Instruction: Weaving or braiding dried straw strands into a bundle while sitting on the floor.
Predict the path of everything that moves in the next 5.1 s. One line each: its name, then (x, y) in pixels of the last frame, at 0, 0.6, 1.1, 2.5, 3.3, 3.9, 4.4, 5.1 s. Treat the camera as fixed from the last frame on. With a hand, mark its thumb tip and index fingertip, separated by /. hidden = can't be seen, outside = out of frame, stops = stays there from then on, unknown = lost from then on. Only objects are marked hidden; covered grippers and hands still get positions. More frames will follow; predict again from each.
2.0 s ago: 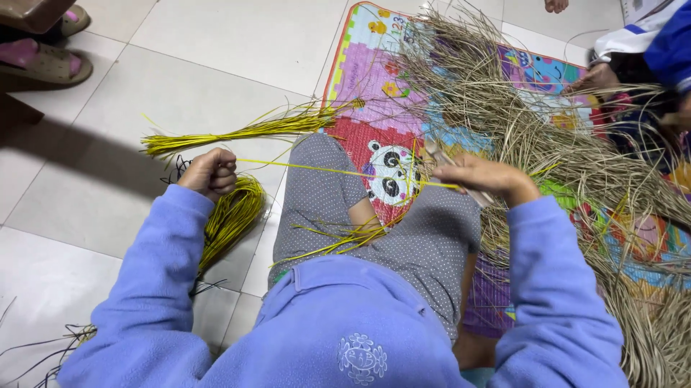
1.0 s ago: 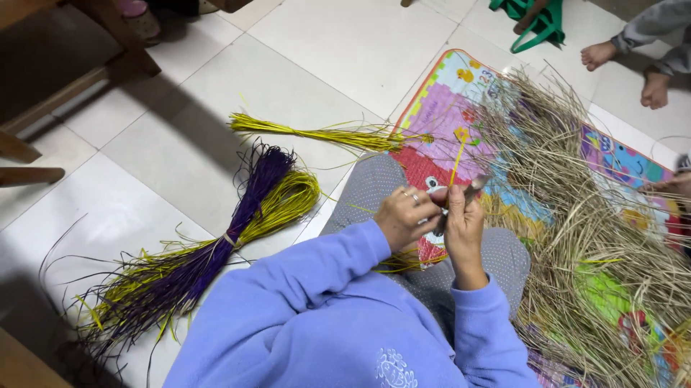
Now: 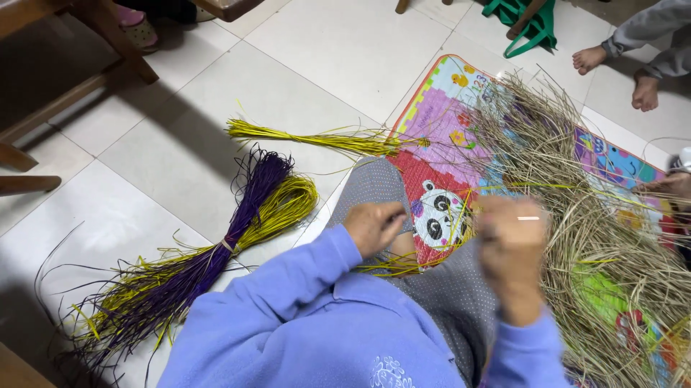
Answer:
small knife: (454, 216) (431, 222) (503, 186) (452, 192) (440, 188) hidden hidden (485, 225)
single yellow straw strand: (443, 216) (462, 210) (439, 227) (432, 224) (412, 224) (439, 222) (314, 73) (426, 243)
left hand: (397, 216)/(399, 216) (416, 246)/(412, 249) (393, 244)/(393, 245) (421, 221)/(423, 223) (393, 233)/(389, 237) (328, 211)/(324, 215) (231, 139)/(228, 140) (427, 243)/(424, 238)
right hand: (486, 208)/(487, 207) (423, 215)/(428, 238) (496, 188)/(504, 209) (448, 194)/(444, 223) (439, 189)/(446, 206) (582, 214)/(576, 235) (548, 223)/(544, 246) (455, 242)/(441, 252)

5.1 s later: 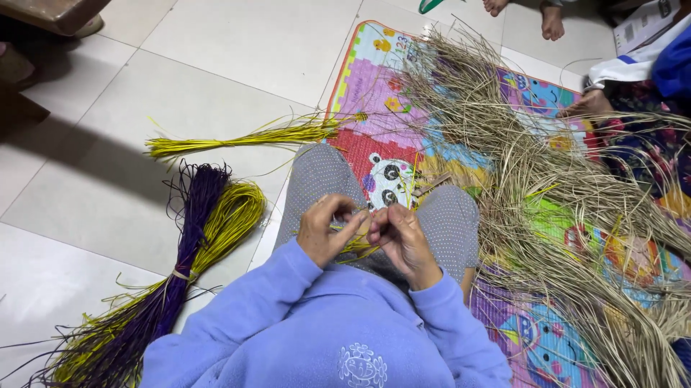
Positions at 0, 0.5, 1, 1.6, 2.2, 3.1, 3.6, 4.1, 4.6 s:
single yellow straw strand: (365, 216) (379, 229) (392, 226) (397, 232) (398, 226) (382, 232) (365, 185) (393, 150) hidden
small bunch of yellow straw strips: (356, 246) (356, 246) (356, 246) (356, 246) (356, 246) (356, 246) (356, 246) (356, 246) (375, 246)
left hand: (364, 216)/(362, 212) (335, 193)/(344, 195) (326, 175)/(333, 172) (304, 165)/(310, 163) (282, 149)/(292, 150) (378, 232)/(382, 226) (361, 192)/(360, 188) (386, 174)/(387, 170) (362, 267)/(360, 234)
right hand: (392, 208)/(382, 221) (413, 265)/(409, 270) (467, 289)/(456, 287) (508, 304)/(506, 317) (514, 305)/(511, 308) (387, 235)/(386, 233) (369, 191)/(366, 195) (400, 150)/(401, 149) (435, 195)/(460, 156)

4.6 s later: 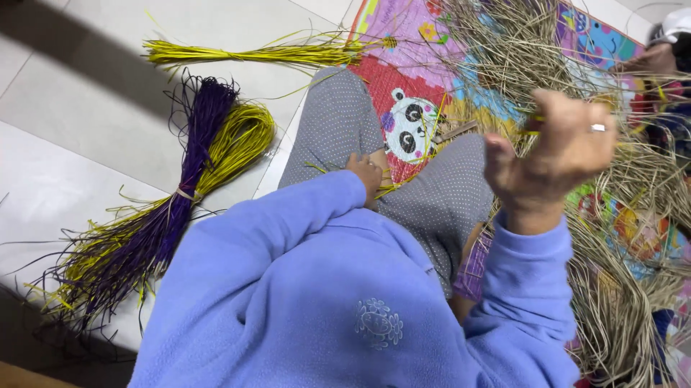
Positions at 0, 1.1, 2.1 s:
small bunch of yellow straw strips: (385, 188) (400, 152) (399, 135)
left hand: (371, 208)/(373, 174) (380, 164)/(364, 173) (325, 79)/(326, 68)
right hand: (499, 141)/(539, 92) (318, 199)/(327, 193) (393, 167)/(389, 189)

